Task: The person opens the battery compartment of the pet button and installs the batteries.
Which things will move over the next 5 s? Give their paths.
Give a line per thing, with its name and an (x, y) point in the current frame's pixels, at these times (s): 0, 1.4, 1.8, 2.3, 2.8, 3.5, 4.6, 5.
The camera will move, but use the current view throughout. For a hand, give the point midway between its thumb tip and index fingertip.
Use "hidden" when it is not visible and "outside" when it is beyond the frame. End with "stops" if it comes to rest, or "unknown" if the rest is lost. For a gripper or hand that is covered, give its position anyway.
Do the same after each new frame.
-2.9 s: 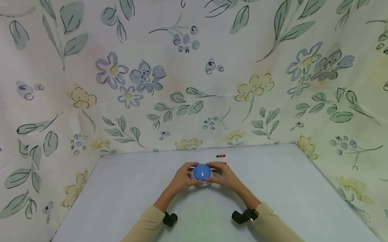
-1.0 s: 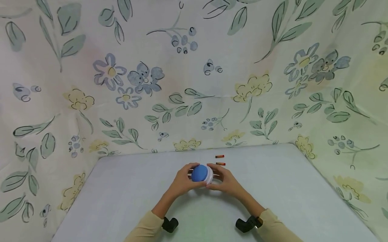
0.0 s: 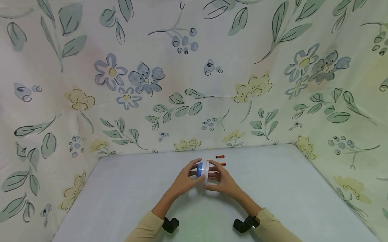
left hand: (203, 169) (202, 174) (201, 176) (200, 177) (199, 178) (200, 178) stops

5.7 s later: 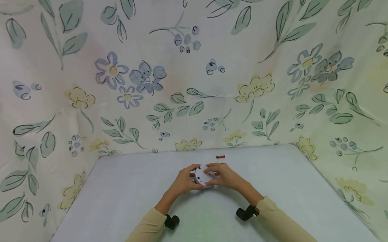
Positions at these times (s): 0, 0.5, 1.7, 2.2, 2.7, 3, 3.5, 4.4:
white plastic battery cover: (206, 178) (205, 177) (207, 173) (212, 172) (220, 173) (223, 174) (228, 177) (230, 187)
right hand: (204, 180) (206, 181) (212, 175) (216, 176) (224, 176) (227, 177) (231, 180) (233, 180)

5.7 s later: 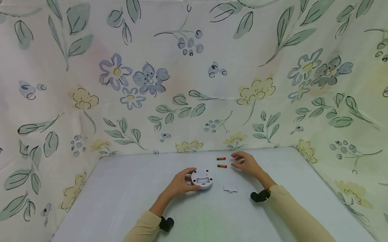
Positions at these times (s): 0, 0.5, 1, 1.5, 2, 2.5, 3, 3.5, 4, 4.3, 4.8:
orange and black battery: (221, 159) (221, 159) (221, 159) (222, 159) (223, 158) (225, 157) (226, 159) (227, 161) (227, 163) (225, 166) (219, 170)
right hand: (232, 161) (228, 159) (223, 159) (220, 161) (221, 161) (223, 160) (225, 161) (225, 163) (226, 165) (225, 167) (220, 172)

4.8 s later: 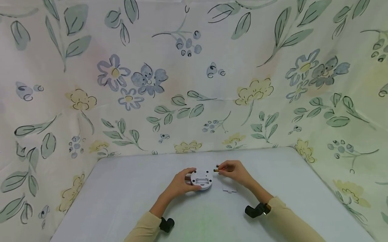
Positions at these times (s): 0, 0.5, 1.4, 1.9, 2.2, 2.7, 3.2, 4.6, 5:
orange and black battery: (218, 171) (214, 173) (208, 179) (207, 179) (205, 180) (202, 180) stops
right hand: (219, 172) (214, 175) (208, 180) (207, 181) (206, 181) (204, 181) (206, 174) (209, 173) (215, 172)

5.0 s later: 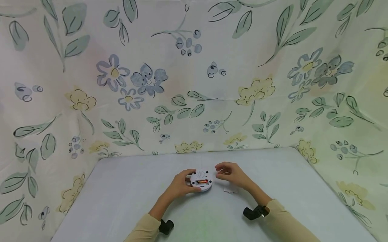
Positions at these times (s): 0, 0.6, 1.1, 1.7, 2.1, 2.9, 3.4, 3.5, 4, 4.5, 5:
orange and black battery: hidden (222, 167) (222, 167) (222, 166) (222, 165) (225, 166) (224, 165) (223, 165) (219, 167) (215, 168) (213, 168)
right hand: (216, 173) (222, 169) (222, 166) (221, 168) (222, 168) (225, 168) (224, 168) (223, 168) (219, 168) (215, 168) (214, 168)

